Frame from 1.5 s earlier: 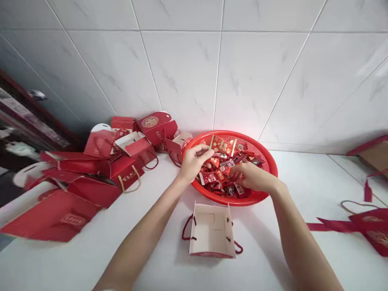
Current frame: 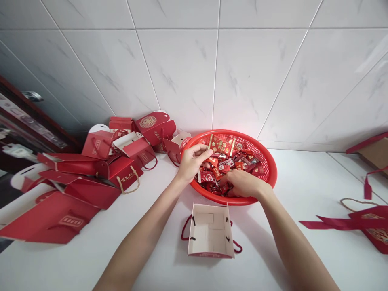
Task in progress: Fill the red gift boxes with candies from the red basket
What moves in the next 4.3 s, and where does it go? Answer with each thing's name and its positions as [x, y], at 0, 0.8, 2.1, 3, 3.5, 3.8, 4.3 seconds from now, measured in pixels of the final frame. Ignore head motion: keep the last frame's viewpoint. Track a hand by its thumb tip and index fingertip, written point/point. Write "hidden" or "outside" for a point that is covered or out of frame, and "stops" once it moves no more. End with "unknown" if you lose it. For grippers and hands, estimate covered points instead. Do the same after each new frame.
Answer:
red and gold candy packet: [221, 145] [221, 145] [222, 145] [221, 145] [220, 147] [221, 200] [210, 232]
small red and white wrapped candy: hidden hidden hidden hidden [249, 162] [248, 174] [239, 210]
small red wrapped candy: hidden hidden hidden hidden hidden [192, 213] [184, 224]
left hand: [219, 150]/[212, 152] [219, 150]/[212, 152] [218, 151]/[211, 152] [218, 150]/[211, 152] [213, 152]/[207, 154] [207, 197]/[206, 203] [191, 223]/[182, 243]
right hand: [232, 191]/[224, 192] [232, 191]/[221, 195] [239, 193]/[233, 195] [227, 182]/[224, 188] [255, 168]/[256, 164] [255, 176]/[253, 181] [233, 218]/[234, 216]

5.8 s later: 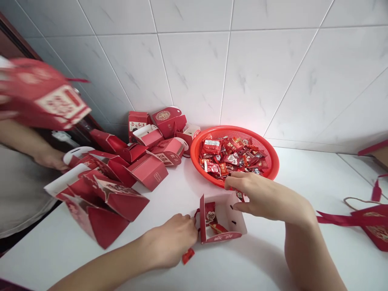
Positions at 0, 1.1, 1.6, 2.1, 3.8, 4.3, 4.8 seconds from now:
red gift box with cord handles: [222, 220] [225, 229] [220, 222] [217, 225] [218, 232] [224, 230] [223, 227]
small red and white wrapped candy: [240, 196] [243, 206] [239, 193] [227, 207] hidden [223, 225] [222, 221]
right hand: [240, 201]/[235, 200] [238, 208]/[235, 209] [230, 206]/[232, 201] [235, 212]/[222, 211] [225, 229]/[231, 237] [241, 220]/[239, 234] [245, 212]/[241, 226]

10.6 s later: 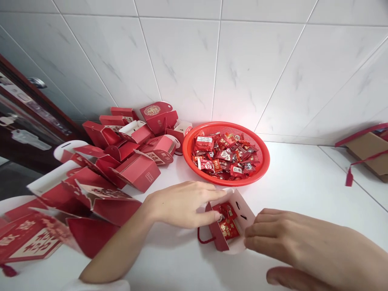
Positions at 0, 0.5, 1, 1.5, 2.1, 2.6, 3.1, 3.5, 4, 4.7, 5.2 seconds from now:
red gift box with cord handles: hidden [233, 223] [227, 226] [222, 223] [222, 224] [223, 223] [223, 222] [218, 215] [222, 218] [226, 218] [228, 218]
right hand: [264, 275]/[250, 268] [275, 275]/[256, 263] [246, 223]/[249, 232] [236, 230]/[241, 231] [234, 237]/[237, 238] [234, 220]/[245, 222] [235, 217]/[244, 217] [241, 211]/[230, 203] [245, 205]/[246, 205] [232, 218]/[226, 219] [229, 217]/[228, 220]

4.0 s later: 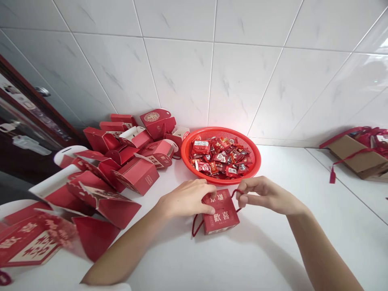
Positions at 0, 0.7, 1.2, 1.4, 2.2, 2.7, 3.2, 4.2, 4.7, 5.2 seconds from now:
red gift box with cord handles: [219, 213] [223, 214] [225, 213] [225, 214] [225, 214] [227, 213] [228, 211] [234, 213] [235, 213] [241, 211]
left hand: [216, 212]/[211, 203] [202, 214]/[201, 200] [202, 211]/[206, 200] [210, 203]/[209, 193] [197, 217]/[193, 211] [203, 215]/[202, 204] [219, 201]/[209, 193] [234, 205]/[241, 188] [229, 209]/[238, 185] [243, 225]/[242, 207]
right hand: [239, 198]/[240, 200] [228, 213]/[223, 215] [225, 212]/[225, 215] [226, 211]/[225, 215] [224, 210]/[226, 213] [226, 209]/[229, 212] [228, 207]/[229, 210] [228, 201]/[232, 208] [236, 201]/[239, 208] [242, 206]/[251, 208]

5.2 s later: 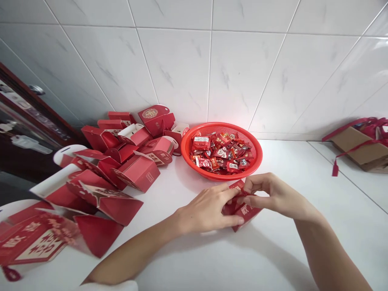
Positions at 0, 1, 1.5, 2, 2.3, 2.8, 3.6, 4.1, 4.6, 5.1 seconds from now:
red gift box with cord handles: [242, 206] [307, 201] [346, 198] stops
red floral gift box: [89, 233] [89, 233] [89, 233] [89, 233] [89, 233] [81, 234] [202, 208] [201, 211] [202, 205] [210, 217]
left hand: [244, 220]/[243, 202] [223, 196]/[228, 190] [225, 201]/[229, 195] [213, 186]/[219, 180] [123, 177]/[132, 175] [73, 222]/[84, 204] [218, 185]/[218, 184] [206, 190]/[218, 190] [183, 195]/[210, 181] [199, 200]/[215, 187]

